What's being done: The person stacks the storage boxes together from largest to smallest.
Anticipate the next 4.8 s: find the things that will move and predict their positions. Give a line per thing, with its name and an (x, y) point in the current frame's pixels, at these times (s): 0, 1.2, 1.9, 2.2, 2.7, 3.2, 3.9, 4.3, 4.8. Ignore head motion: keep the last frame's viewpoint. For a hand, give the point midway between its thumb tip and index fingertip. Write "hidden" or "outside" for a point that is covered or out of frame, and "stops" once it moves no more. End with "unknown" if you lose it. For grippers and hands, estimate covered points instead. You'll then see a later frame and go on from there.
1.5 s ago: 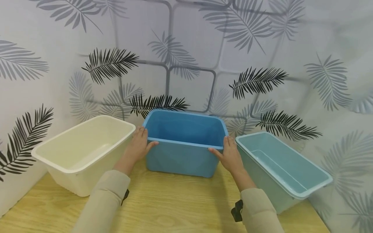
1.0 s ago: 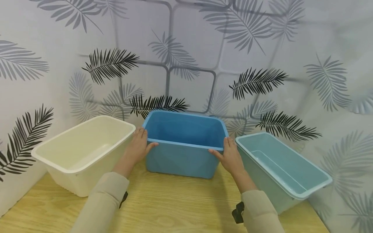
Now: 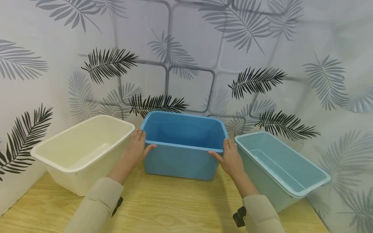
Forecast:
dark blue storage box: (184, 145) (183, 147) (183, 148) (183, 149) (182, 150) (182, 152) (181, 153) (181, 155) (180, 157)
left hand: (154, 137) (153, 140) (153, 141) (153, 142) (152, 143) (151, 144) (149, 146) (149, 149) (148, 151)
right hand: (216, 143) (216, 146) (216, 147) (216, 148) (217, 149) (217, 151) (216, 153) stops

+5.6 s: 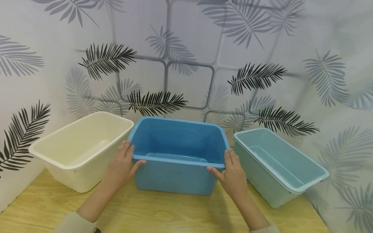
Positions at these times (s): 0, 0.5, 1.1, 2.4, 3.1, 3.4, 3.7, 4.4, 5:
dark blue storage box: (178, 156) (177, 158) (177, 160) (177, 164) stops
left hand: (145, 151) (144, 153) (142, 155) (140, 160) (140, 163) (139, 164) (141, 163) (174, 166) (216, 175)
right hand: (215, 156) (215, 158) (216, 160) (218, 166) (219, 169) (219, 170) (218, 169) (228, 165) (250, 170)

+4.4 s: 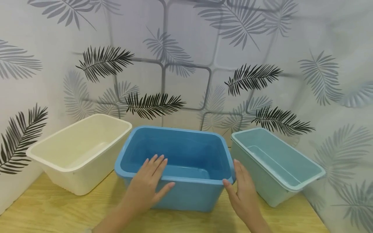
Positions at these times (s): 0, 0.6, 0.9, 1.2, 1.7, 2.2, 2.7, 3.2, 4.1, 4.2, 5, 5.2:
left hand: (172, 167) (214, 175) (231, 181) (246, 188) (251, 187) (249, 180) (251, 181) (255, 179) (250, 172) (251, 172) (248, 168) (249, 168)
right hand: (226, 165) (247, 169) (255, 172) (260, 176) (262, 176) (261, 177) (263, 177) (266, 178) (271, 178) (272, 179) (281, 179) (283, 180)

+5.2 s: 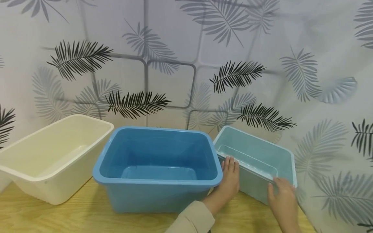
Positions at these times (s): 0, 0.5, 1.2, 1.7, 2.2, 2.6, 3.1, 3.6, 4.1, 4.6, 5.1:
pale teal storage box: (253, 164) (254, 165) (254, 166) (254, 168) (255, 168) (258, 171) (264, 166) (269, 158) (272, 150) (274, 142) (272, 135)
left hand: (234, 166) (233, 168) (236, 173) (235, 168) (232, 168) (235, 174) (239, 170) (240, 162) (240, 152) (239, 142) (236, 134)
right hand: (267, 176) (269, 175) (274, 174) (278, 173) (272, 179) (279, 183) (288, 177) (291, 169) (295, 160) (298, 152) (297, 145)

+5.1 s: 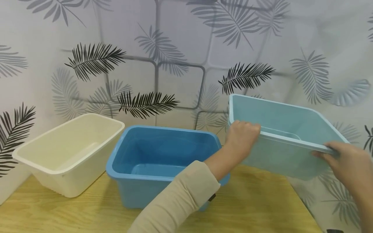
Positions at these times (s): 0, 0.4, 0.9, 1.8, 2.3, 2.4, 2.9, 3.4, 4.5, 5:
pale teal storage box: (282, 137) (277, 135) (265, 134) (243, 130) (233, 131) (229, 131) (215, 130) (201, 130) (181, 136) (177, 141)
left hand: (245, 135) (246, 134) (235, 134) (215, 131) (204, 133) (201, 134) (187, 134) (174, 135) (152, 141) (152, 146)
right hand: (307, 147) (304, 145) (291, 145) (272, 144) (264, 141) (261, 141) (247, 139) (234, 137) (214, 144) (211, 150)

